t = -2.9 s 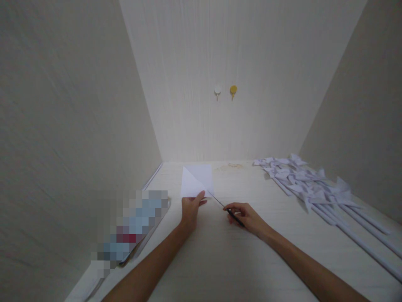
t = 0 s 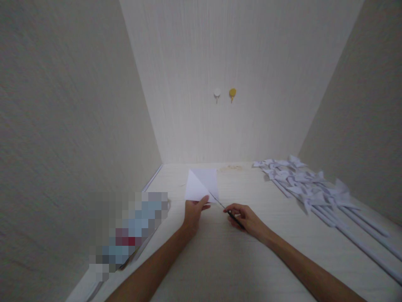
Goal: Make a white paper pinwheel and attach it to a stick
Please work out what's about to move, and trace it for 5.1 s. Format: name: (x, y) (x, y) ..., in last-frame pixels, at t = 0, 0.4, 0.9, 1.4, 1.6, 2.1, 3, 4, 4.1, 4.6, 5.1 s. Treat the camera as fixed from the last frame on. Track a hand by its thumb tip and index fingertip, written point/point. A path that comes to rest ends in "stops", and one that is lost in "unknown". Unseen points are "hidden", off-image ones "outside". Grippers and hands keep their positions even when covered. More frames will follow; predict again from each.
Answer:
black-handled scissors: (228, 211) (228, 212) (228, 211) (228, 211) (228, 211) (228, 212) (233, 202) (228, 208) (228, 208) (227, 211) (227, 211)
left hand: (209, 196)/(205, 201) (213, 199)/(210, 200) (214, 200)/(210, 207) (214, 200)/(211, 202) (214, 200)/(211, 200) (210, 198)/(209, 200) (194, 189)/(194, 186) (200, 190)/(197, 188) (204, 192)/(201, 190) (208, 194)/(206, 194) (207, 195)/(204, 194)
right hand: (226, 217)/(224, 214) (226, 217)/(223, 213) (226, 216)/(224, 214) (226, 216)/(224, 213) (226, 216)/(224, 214) (225, 217)/(224, 214) (233, 203)/(228, 202) (228, 211)/(225, 210) (226, 213)/(225, 210) (226, 215)/(223, 212) (226, 216)/(223, 213)

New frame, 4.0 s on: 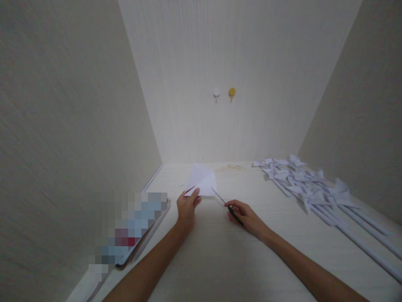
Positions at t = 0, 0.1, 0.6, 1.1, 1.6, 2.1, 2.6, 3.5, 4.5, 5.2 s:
left hand: (199, 190)/(196, 188) (204, 192)/(201, 190) (207, 194)/(205, 194) stops

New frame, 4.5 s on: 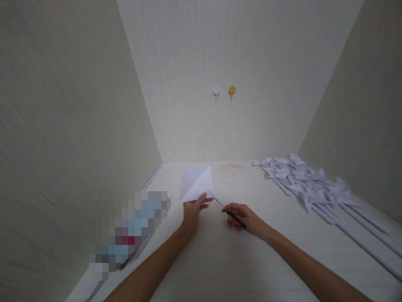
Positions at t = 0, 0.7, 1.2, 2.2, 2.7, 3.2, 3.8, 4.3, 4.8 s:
white square paper: (197, 182) (197, 182) (197, 182) (198, 182) (198, 182) (198, 182) (201, 184) (202, 184) (205, 186)
left hand: (207, 193)/(204, 193) (207, 194)/(204, 193) (207, 194)/(205, 193) (207, 194)/(204, 193) (207, 194)/(205, 194) (207, 194)/(205, 193) (210, 196)/(209, 196) (210, 196)/(210, 197) (213, 199)/(213, 196)

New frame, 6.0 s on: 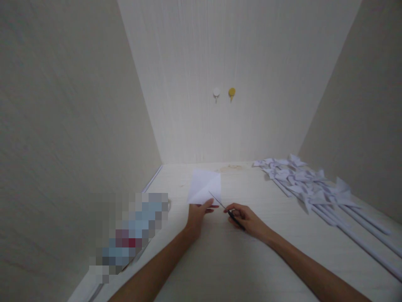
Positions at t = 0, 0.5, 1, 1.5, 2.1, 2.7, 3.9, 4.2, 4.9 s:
white square paper: (206, 186) (209, 187) (211, 190) (211, 189) (199, 184) (202, 186) (217, 197) (222, 189) (198, 184)
black-handled scissors: (228, 212) (229, 212) (229, 211) (229, 211) (227, 212) (235, 200) (244, 198) (241, 200) (233, 205)
left hand: (213, 199)/(211, 199) (205, 194)/(204, 195) (207, 195)/(207, 196) (207, 195)/(205, 196) (206, 196)/(205, 195) (205, 193)/(204, 192) (223, 209)/(222, 209) (216, 200)/(213, 200) (208, 195)/(206, 195)
right hand: (226, 218)/(225, 216) (229, 215)/(225, 214) (228, 214)/(226, 214) (229, 214)/(226, 214) (226, 221)/(226, 217) (232, 204)/(231, 201) (234, 202)/(239, 197) (231, 205)/(237, 200) (229, 209)/(229, 205)

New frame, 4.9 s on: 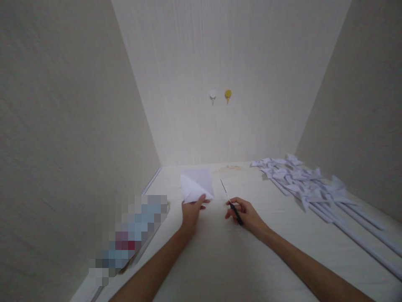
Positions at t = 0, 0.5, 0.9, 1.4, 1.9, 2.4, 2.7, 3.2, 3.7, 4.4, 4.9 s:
black-handled scissors: (231, 205) (226, 211) stops
left hand: (206, 195)/(204, 196) (200, 193)/(197, 192) (202, 194)/(201, 194) (203, 195)/(202, 198) (204, 195)/(202, 195) (204, 196)/(202, 196) (204, 196)/(202, 195) (204, 196)/(202, 195) stops
right hand: (227, 210)/(227, 205) (226, 214)/(222, 214) (225, 215)/(221, 214) (225, 216)/(221, 215) (226, 216)/(221, 215) (225, 216)/(222, 215) (226, 217)/(222, 215) (225, 217)/(222, 216) (225, 219)/(222, 217) stops

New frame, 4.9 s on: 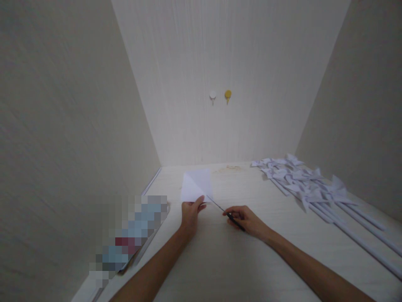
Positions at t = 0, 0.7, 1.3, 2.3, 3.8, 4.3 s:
white square paper: (197, 185) (197, 185) (202, 187) (203, 187) (207, 189) (207, 189)
left hand: (205, 197)/(203, 199) (204, 197)/(203, 198) (209, 199)/(207, 201) (210, 200)/(208, 201) (214, 202)/(212, 203) (214, 201)/(213, 205)

